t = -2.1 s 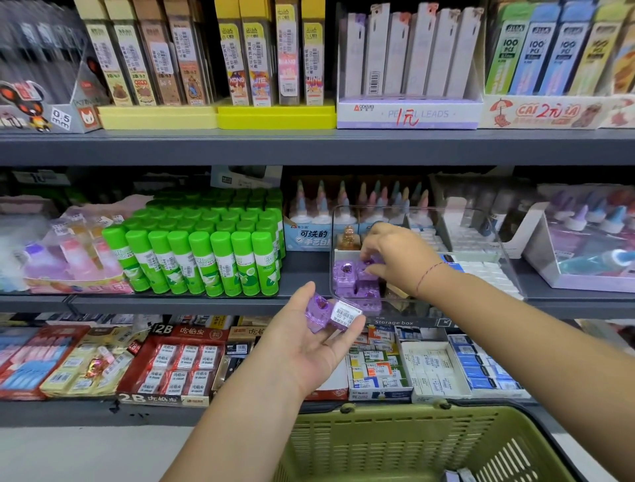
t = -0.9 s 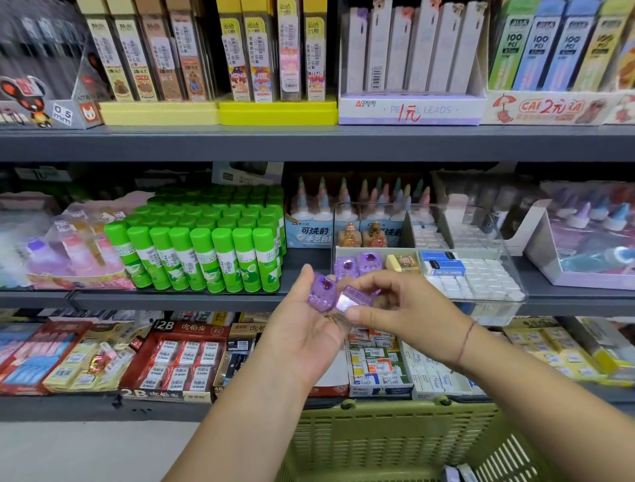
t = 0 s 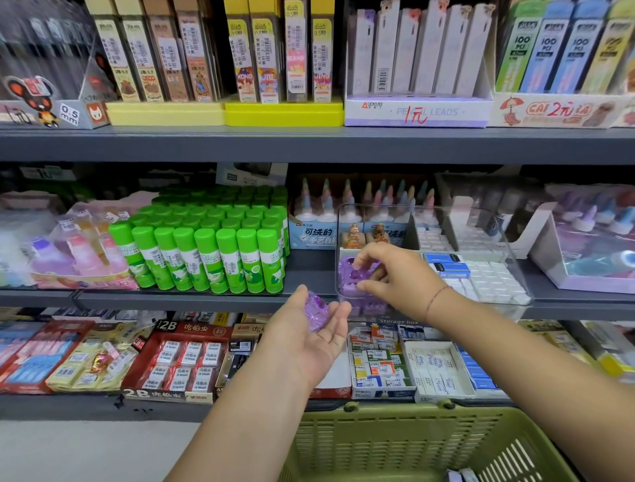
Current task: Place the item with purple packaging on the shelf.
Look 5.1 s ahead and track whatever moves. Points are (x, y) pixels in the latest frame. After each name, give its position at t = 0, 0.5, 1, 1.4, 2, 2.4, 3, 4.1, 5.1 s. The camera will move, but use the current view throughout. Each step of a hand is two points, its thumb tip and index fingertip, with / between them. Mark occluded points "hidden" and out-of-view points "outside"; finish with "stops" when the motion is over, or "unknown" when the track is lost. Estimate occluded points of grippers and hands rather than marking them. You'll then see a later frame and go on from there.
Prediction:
purple pencil sharpener: (316, 311) (328, 305) (367, 273) (381, 283) (376, 277) stops
small purple case with label: (454, 476) (454, 476) (454, 476) (454, 476) (454, 476) (456, 481) outside (378, 296) (358, 284)
small dark case with gray lid: (469, 475) (469, 475) (469, 475) (469, 475) (469, 475) (473, 479) outside (407, 277) (409, 222)
left hand: (313, 281)/(333, 301) (321, 287)/(349, 300) (347, 272)/(365, 288) (363, 292)/(341, 263) (341, 336)/(314, 301) (293, 425)/(275, 384) (297, 439)/(274, 397) (402, 279)/(415, 282) (363, 249)/(376, 273)
right hand: (355, 284)/(354, 271) (354, 280)/(351, 263) (373, 287)/(378, 266) (384, 281)/(382, 269) (429, 344)/(429, 347) outside/(470, 457) outside (405, 290)/(386, 255) (400, 240)/(407, 223)

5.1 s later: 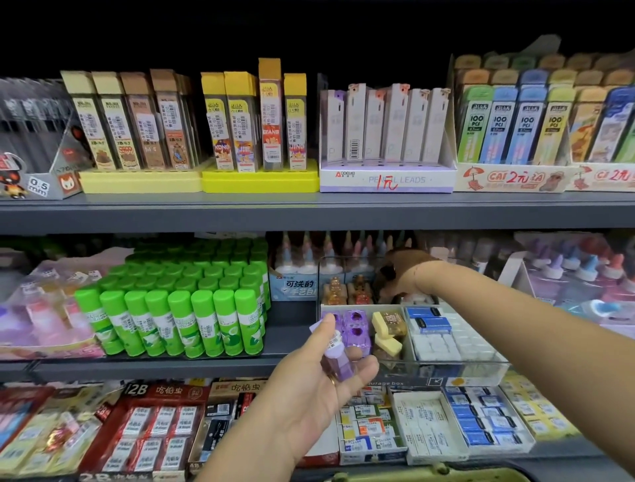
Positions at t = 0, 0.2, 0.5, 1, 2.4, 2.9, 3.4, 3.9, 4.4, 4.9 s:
small purple case with label: (336, 355) (335, 355) (333, 355) (331, 356) (402, 334) (386, 353) (388, 359) stops
small dark case with gray lid: (387, 275) (386, 282) (385, 283) (388, 281) (382, 294) stops
left hand: (340, 315)/(355, 338) (338, 316)/(352, 337) (336, 316)/(351, 337) (333, 317)/(347, 339) (348, 353)/(317, 320) (350, 355)/(319, 320) (352, 357)/(319, 320) (353, 359)/(317, 321) (353, 362)/(319, 322) (350, 363)/(308, 315)
right hand: (379, 293)/(386, 274) (380, 297)/(377, 267) (378, 296)/(375, 264) (379, 292)/(382, 282) (401, 327)/(395, 312) (384, 353)/(378, 339) (383, 337)/(378, 309) (387, 338)/(378, 306) (388, 336)/(386, 311) (447, 352)/(473, 291)

